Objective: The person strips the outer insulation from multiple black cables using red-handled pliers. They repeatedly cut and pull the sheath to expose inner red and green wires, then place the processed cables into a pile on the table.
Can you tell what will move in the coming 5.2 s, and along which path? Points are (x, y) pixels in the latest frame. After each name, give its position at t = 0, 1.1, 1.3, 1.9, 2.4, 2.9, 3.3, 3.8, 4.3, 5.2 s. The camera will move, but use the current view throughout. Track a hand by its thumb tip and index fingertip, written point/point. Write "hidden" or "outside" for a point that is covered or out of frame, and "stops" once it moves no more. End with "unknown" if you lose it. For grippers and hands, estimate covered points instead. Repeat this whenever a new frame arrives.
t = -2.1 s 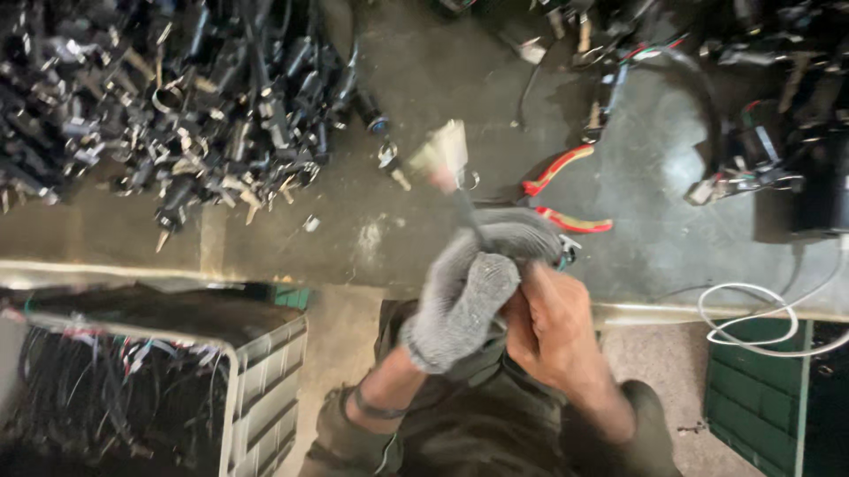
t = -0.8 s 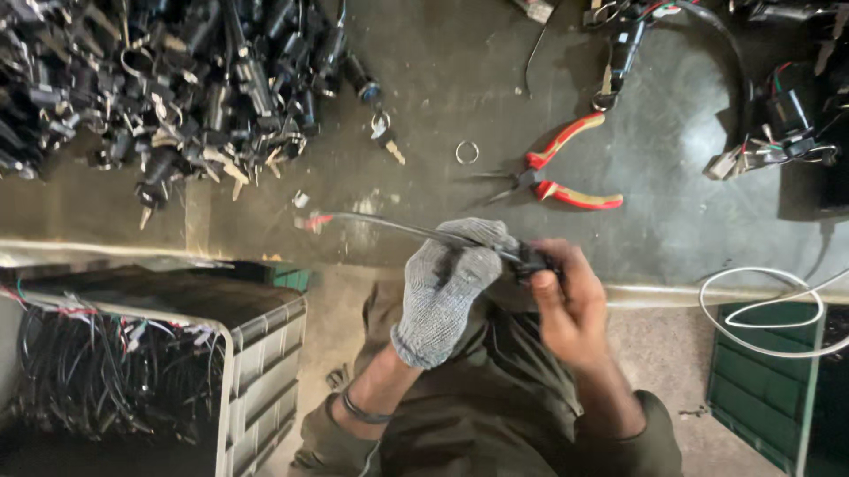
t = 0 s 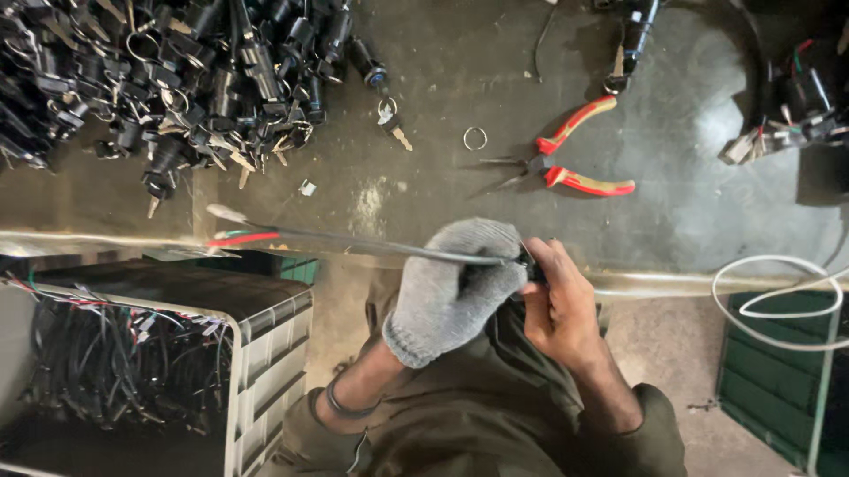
red and yellow pliers: (550, 163) (550, 163) (550, 163) (549, 159) (543, 229) (544, 235) (535, 246) (532, 253) (537, 255) (575, 150)
black ignition switch with cable: (509, 264) (521, 286) (519, 276) (480, 175) (505, 235) (507, 242) (500, 236) (505, 233) (507, 261) hidden
black ignition switch with cable: (642, 16) (642, 16) (642, 16) (642, 16) (642, 16) (642, 16) (642, 16) (642, 16) (642, 16) (522, 173)
left hand: (521, 274)/(505, 242) (519, 301)/(533, 266) (520, 271)/(529, 258) (463, 207)/(477, 180) (491, 244)/(499, 197) (518, 285)/(508, 202) (496, 259)/(487, 197) (500, 264)/(491, 192) (505, 285)/(505, 204) (513, 198)/(515, 160)
right hand: (530, 275)/(528, 242) (515, 291)/(491, 261) (521, 277)/(494, 259) (528, 194)/(557, 130) (519, 236)/(527, 191) (519, 241)/(539, 220) (527, 250)/(541, 230) (513, 261)/(533, 237) (514, 258)/(522, 226) (523, 233)/(540, 205)

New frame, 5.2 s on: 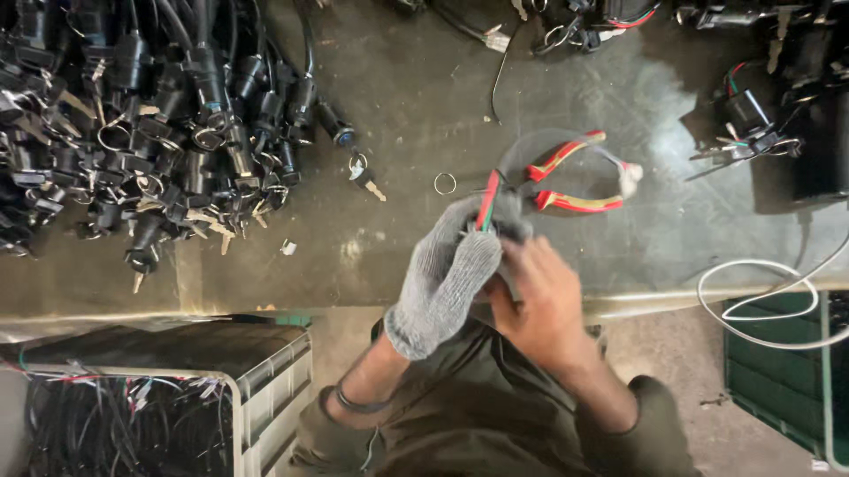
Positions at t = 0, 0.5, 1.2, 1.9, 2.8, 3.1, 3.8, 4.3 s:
black ignition switch with cable: (488, 219) (462, 297) (668, 116) hidden hidden hidden hidden hidden
left hand: (481, 247)/(480, 206) (476, 325)/(481, 304) (427, 290)/(394, 236) (447, 271)/(428, 237) (476, 282)/(468, 237) (482, 300)/(469, 246) (478, 302)/(465, 257) (478, 302)/(470, 258)
right hand: (499, 273)/(512, 245) (481, 266)/(477, 264) (680, 94)/(673, 98) unknown

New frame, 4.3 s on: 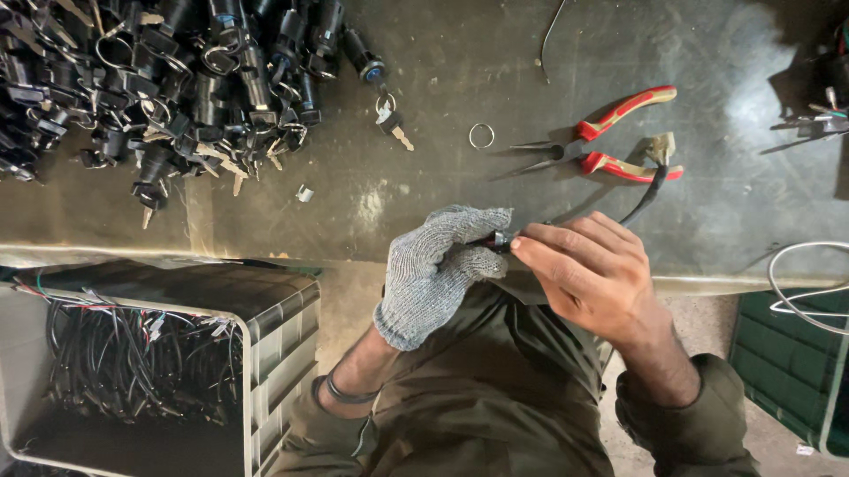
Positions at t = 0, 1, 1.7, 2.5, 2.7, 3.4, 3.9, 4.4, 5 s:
black ignition switch with cable: (500, 241) (521, 266) (471, 278) (514, 245) (518, 257) (528, 239) (529, 252) (540, 241) (529, 297)
left hand: (502, 267)/(499, 219) (519, 294)/(516, 248) (456, 291)/(461, 278) (497, 274)/(485, 254) (514, 276)/(498, 254) (517, 256)/(509, 223) (530, 266)/(509, 232) (544, 268)/(537, 227) (526, 321)/(538, 299)
right hand: (535, 256)/(521, 240) (544, 258)/(550, 242) (641, 214)/(673, 200) (523, 255)/(519, 212) (524, 271)/(524, 226) (548, 253)/(557, 223) (533, 264)/(541, 229) (542, 259)/(532, 257) (527, 309)/(496, 276)

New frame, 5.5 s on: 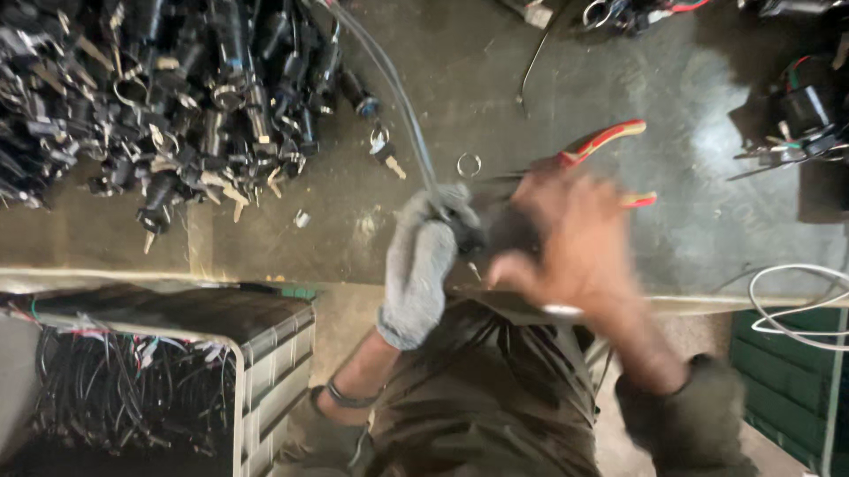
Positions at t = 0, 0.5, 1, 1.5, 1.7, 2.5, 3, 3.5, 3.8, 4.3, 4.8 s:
red and yellow pliers: (568, 170) (627, 237) (545, 272) (535, 273) (538, 274) (527, 279) (555, 213) stops
black ignition switch with cable: (451, 223) (508, 276) (507, 294) (501, 273) (503, 262) (494, 298) hidden hidden hidden hidden hidden
black ignition switch with cable: hidden hidden hidden hidden hidden hidden hidden hidden (516, 154) (436, 317) (486, 269)
left hand: (458, 239)/(469, 204) (490, 282)/(521, 255) (517, 332)/(517, 247) (503, 295)/(485, 234) (490, 284)/(488, 234) (487, 336)/(487, 269) (188, 57)/outside outside (511, 140)/(511, 148) (485, 323)/(486, 302) (448, 272)/(470, 245)
right hand: (492, 277)/(522, 209) (549, 258)/(575, 210) (528, 263)/(542, 242) (531, 280)/(540, 256) (535, 285)/(549, 265) (513, 284)/(525, 252) (511, 232)/(567, 180) (518, 226)/(564, 186) (555, 211)/(587, 181) (508, 340)/(492, 325) (504, 290)/(530, 282)

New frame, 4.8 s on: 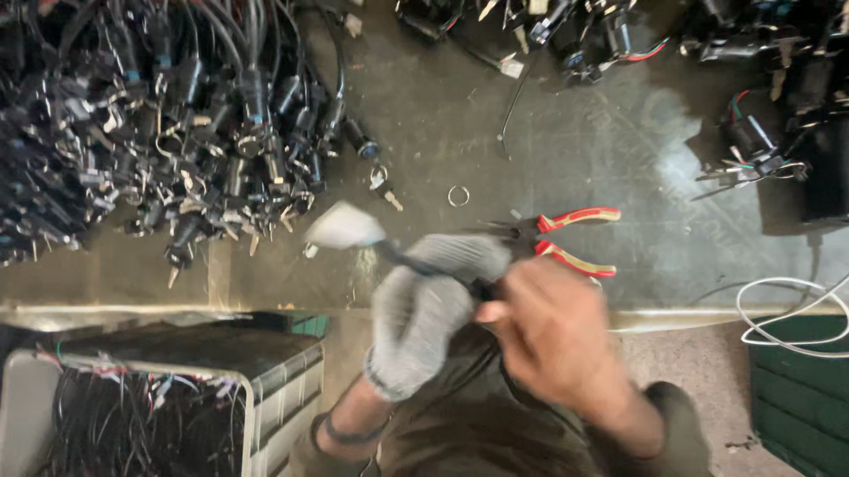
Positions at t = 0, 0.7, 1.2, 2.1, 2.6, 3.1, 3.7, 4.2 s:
black ignition switch with cable: (475, 289) (499, 276) (512, 282) (511, 284) (511, 284) (510, 294) (516, 301) (521, 295)
left hand: (442, 293)/(462, 270) (487, 300)/(515, 293) (495, 303)/(486, 276) (500, 297)/(495, 277) (498, 300)/(500, 277) (505, 306)/(490, 281) (502, 314)/(501, 285) (516, 318)/(515, 274)
right hand: (489, 305)/(513, 298) (717, 174)/(676, 152) (508, 296)/(519, 253) (514, 293)/(517, 266) (517, 292)/(520, 267) (511, 304)/(514, 273) (516, 310)/(507, 303) (523, 310)/(509, 307)

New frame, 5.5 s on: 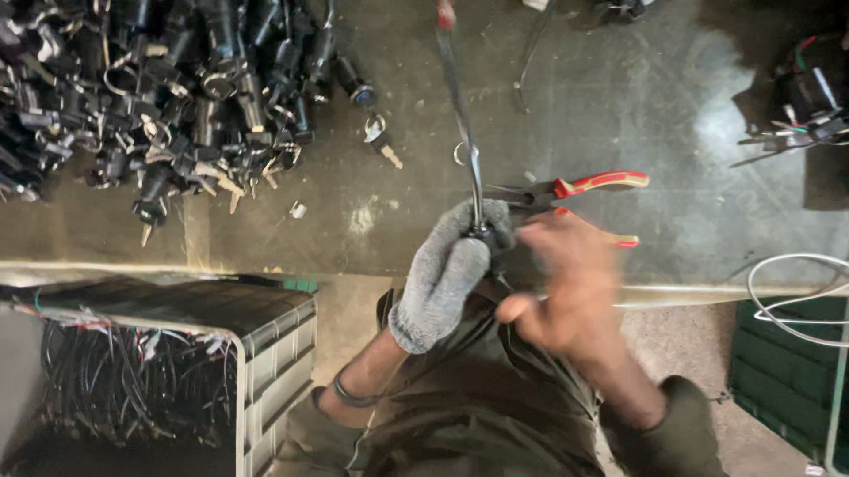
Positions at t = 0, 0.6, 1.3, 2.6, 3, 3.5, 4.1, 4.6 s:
red and yellow pliers: (558, 200) (585, 268) (541, 273) (530, 285) (523, 265) (556, 212) stops
black ignition switch with cable: (480, 235) (516, 283) (492, 300) (518, 325) (496, 257) hidden hidden hidden
left hand: (485, 251)/(499, 212) (516, 307)/(539, 262) (501, 339)/(495, 242) (513, 369)/(536, 281) (487, 290)/(472, 215) (94, 42)/(48, 8) outside (559, 89)/(529, 51)
right hand: (497, 298)/(539, 224) (549, 275)/(543, 240) (507, 277)/(530, 255) (492, 286)/(521, 270) (516, 272)/(533, 248) (503, 230)/(566, 184) (511, 221)/(564, 188) (520, 220)/(564, 193)

